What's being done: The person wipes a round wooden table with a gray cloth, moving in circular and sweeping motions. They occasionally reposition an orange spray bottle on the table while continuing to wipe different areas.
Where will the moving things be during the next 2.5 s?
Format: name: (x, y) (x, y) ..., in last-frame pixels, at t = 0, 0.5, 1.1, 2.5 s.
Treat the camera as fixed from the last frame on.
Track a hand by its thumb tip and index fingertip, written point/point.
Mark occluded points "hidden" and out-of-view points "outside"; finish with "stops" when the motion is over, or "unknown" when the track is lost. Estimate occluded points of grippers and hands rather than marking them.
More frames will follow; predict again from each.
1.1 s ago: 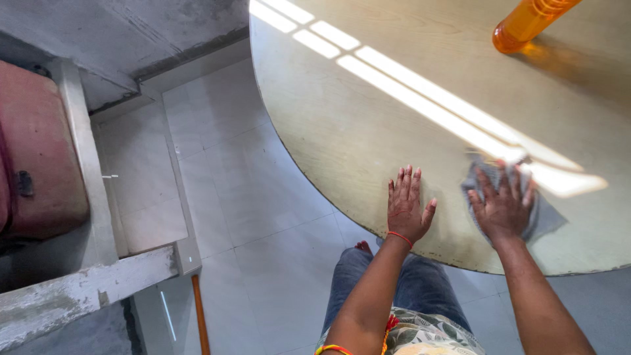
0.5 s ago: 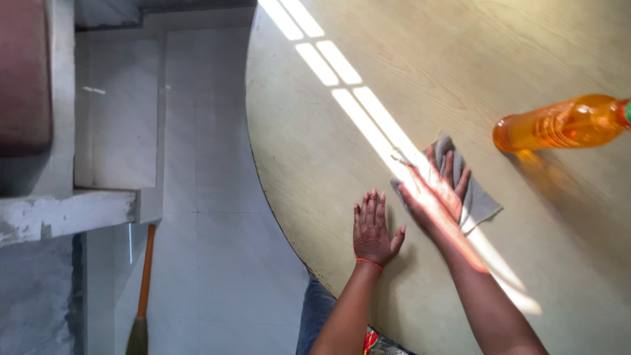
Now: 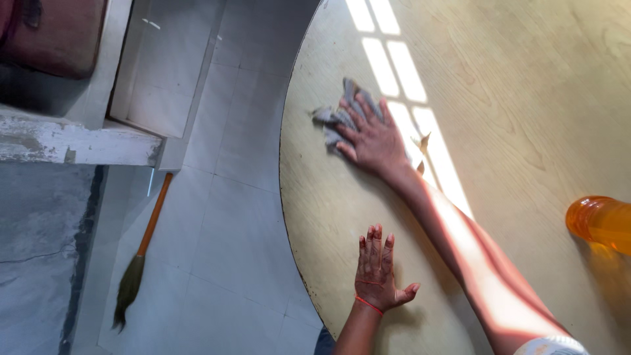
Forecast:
gray cloth: (350, 120) (422, 99) outside (404, 319)
left hand: (421, 283)/(388, 236) (424, 283)/(391, 231) (430, 312)/(399, 273) outside/(394, 329)
right hand: (337, 145)/(338, 125) (380, 115)/(383, 84) outside/(447, 343) (387, 351)/(362, 328)

